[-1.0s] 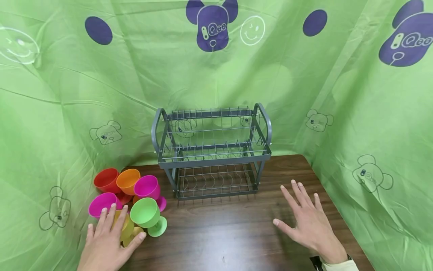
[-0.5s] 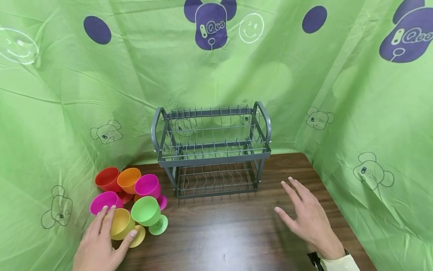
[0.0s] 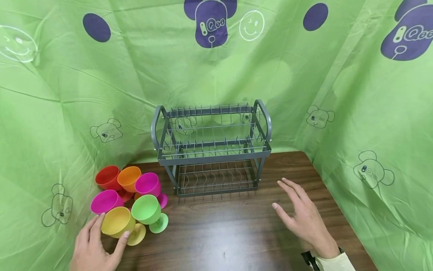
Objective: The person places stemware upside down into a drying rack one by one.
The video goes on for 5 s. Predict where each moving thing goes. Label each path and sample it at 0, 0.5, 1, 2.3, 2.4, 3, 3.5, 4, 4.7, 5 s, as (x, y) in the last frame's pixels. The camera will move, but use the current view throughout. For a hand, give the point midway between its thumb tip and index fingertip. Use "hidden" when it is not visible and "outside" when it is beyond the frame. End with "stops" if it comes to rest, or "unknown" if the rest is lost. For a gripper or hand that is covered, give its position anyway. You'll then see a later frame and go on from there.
yellow plastic goblet: (122, 225) (122, 225) (122, 225) (121, 225) (120, 226) (114, 234) (133, 234) (173, 231) (205, 230) (209, 232)
left hand: (111, 225) (105, 233) (108, 232) (113, 232) (111, 233) (106, 240) (124, 242) (166, 237) (201, 236) (207, 235)
right hand: (277, 195) (261, 203) (245, 213) (234, 218) (234, 218) (233, 217) (229, 216) (229, 215) (230, 222) (225, 227)

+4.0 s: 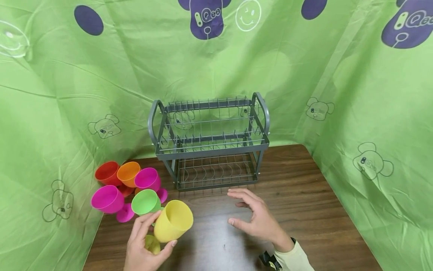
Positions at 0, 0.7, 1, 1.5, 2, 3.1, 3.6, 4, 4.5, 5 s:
yellow plastic goblet: (170, 225) (200, 224) (205, 225) (208, 228) (207, 227) (209, 200) (206, 201) (203, 203) (202, 201) (202, 186)
left hand: (165, 231) (199, 229) (205, 229) (208, 230) (207, 229) (196, 212) (200, 205) (198, 206) (197, 204) (194, 188)
right hand: (227, 209) (227, 216) (222, 221) (217, 227) (216, 226) (227, 204) (226, 206) (223, 208) (224, 206) (240, 192)

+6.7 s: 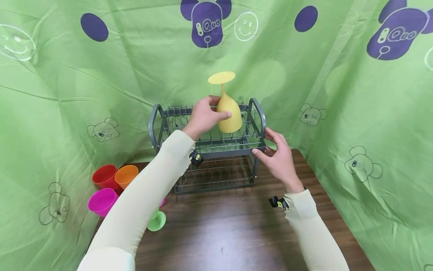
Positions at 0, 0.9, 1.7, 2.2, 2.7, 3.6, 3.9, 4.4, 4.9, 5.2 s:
green plastic goblet: (156, 218) (156, 218) (156, 218) (156, 218) (156, 218) (156, 218) (156, 218) (156, 218) (146, 208) (147, 208)
left hand: (225, 106) (234, 111) (233, 110) (220, 107) (177, 155) (129, 208) (128, 216) (135, 216) (140, 214) (141, 212)
right hand: (259, 138) (260, 137) (261, 138) (263, 139) (262, 145) (248, 184) (243, 193) (238, 199) (237, 202) (237, 203)

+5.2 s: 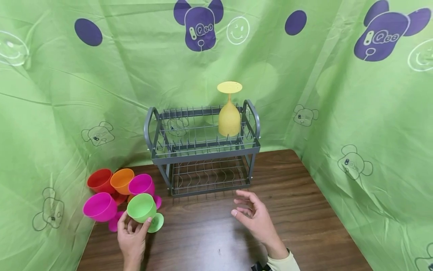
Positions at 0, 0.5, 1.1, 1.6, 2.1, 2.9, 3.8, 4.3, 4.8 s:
green plastic goblet: (144, 211) (143, 213) (155, 213) (174, 219) (195, 231) (205, 233) (205, 218) (205, 203) (200, 203)
left hand: (137, 217) (134, 218) (146, 216) (167, 219) (192, 230) (204, 236) (195, 223) (188, 220) (189, 207)
right hand: (234, 204) (231, 205) (229, 205) (226, 212) (213, 225) (209, 233) (216, 219) (222, 208) (218, 209)

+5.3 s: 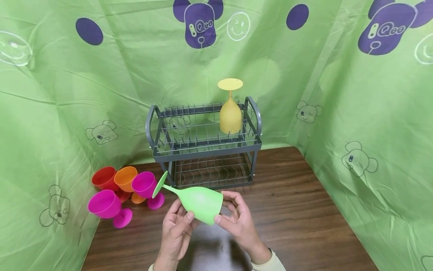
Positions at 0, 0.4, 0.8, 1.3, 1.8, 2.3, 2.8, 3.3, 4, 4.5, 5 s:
green plastic goblet: (197, 202) (194, 195) (182, 174) (176, 128) (186, 103) (200, 113) (202, 118) stops
left hand: (190, 204) (185, 197) (173, 177) (169, 127) (182, 100) (196, 108) (198, 115) (198, 116) (193, 111) (184, 120) (167, 154)
right hand: (217, 207) (227, 193) (250, 154) (253, 129) (253, 128) (254, 129) (254, 129) (254, 129) (254, 128) (253, 129) (246, 151)

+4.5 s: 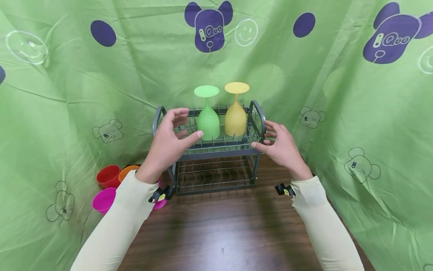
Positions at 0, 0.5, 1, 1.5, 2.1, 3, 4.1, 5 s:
magenta plastic goblet: (160, 202) (160, 202) (160, 202) (160, 202) (150, 189) (153, 191) (176, 207) (207, 228)
left hand: (193, 121) (176, 153) (161, 179) (140, 194) (142, 192) (144, 193) (162, 211) (198, 233)
right hand: (258, 132) (252, 153) (240, 185) (227, 207) (220, 222) (219, 226) (217, 224) (209, 232)

